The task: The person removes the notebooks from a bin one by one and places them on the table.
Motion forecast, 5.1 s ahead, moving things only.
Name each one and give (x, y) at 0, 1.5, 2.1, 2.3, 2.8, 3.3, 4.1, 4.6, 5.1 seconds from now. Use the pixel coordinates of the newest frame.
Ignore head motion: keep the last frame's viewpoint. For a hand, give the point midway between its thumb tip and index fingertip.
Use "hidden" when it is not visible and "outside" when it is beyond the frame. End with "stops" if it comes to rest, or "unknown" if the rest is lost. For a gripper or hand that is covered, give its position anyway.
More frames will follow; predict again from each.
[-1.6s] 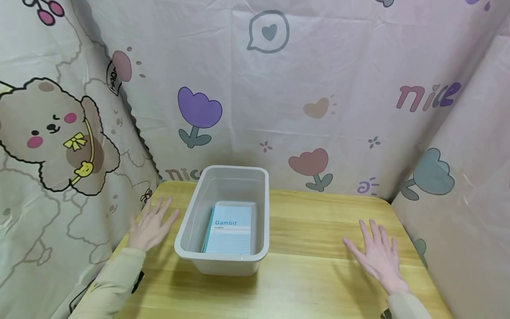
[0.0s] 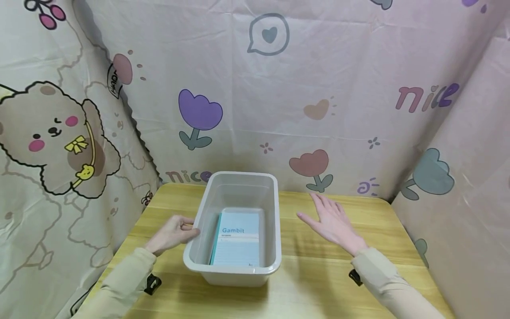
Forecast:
right hand: (301, 204) (222, 203) (224, 214) (223, 221) (226, 230) (226, 229) (224, 227) (223, 221) (224, 215)

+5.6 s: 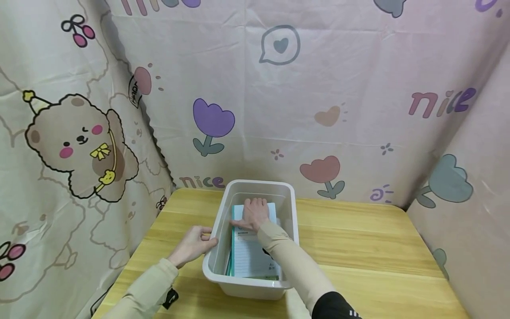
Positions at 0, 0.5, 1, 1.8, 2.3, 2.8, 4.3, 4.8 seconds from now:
blue Gambit notebook: (256, 240) (258, 235) (260, 226) (280, 188) (324, 194) (338, 218) (331, 243) (332, 244)
right hand: (234, 218) (236, 214) (236, 203) (256, 162) (303, 169) (317, 196) (311, 207) (306, 201)

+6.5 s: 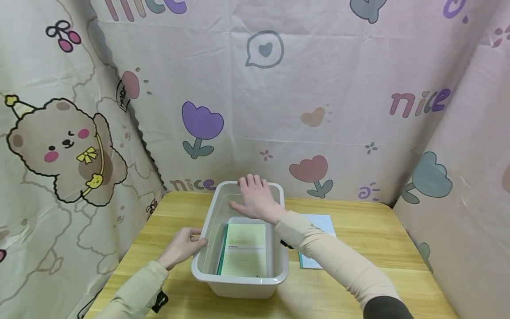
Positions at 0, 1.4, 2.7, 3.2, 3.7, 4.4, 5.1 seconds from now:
right hand: (229, 196) (226, 215) (228, 224) (229, 225) stops

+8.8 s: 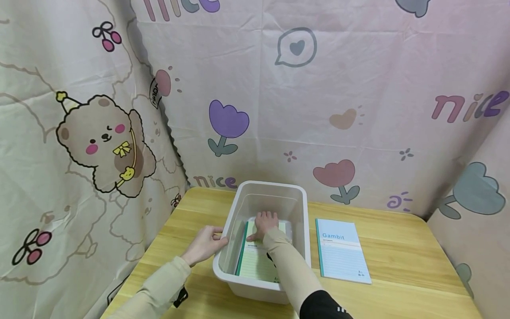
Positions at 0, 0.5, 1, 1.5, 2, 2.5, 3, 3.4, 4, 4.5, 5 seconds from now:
green Gambit notebook: (263, 251) (262, 250) (262, 250) (262, 248) (263, 248) (264, 248) (264, 247) (264, 246) (265, 243) (264, 238) (266, 232)
right hand: (248, 231) (247, 232) (247, 232) (244, 229) (245, 227) (245, 228) (244, 226) (244, 225) (243, 220) (242, 214) (242, 208)

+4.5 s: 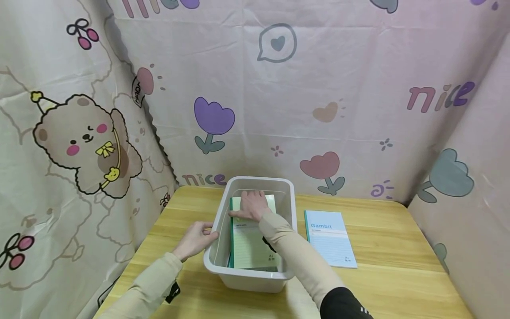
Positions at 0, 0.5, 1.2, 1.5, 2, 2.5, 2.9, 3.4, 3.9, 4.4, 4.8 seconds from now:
green Gambit notebook: (253, 231) (255, 225) (256, 218) (258, 216) (261, 211) (272, 201) (298, 201) (346, 217) (378, 237) (382, 241) (380, 242)
right hand: (232, 209) (231, 203) (231, 194) (232, 192) (235, 186) (247, 172) (275, 172) (323, 190) (355, 211) stops

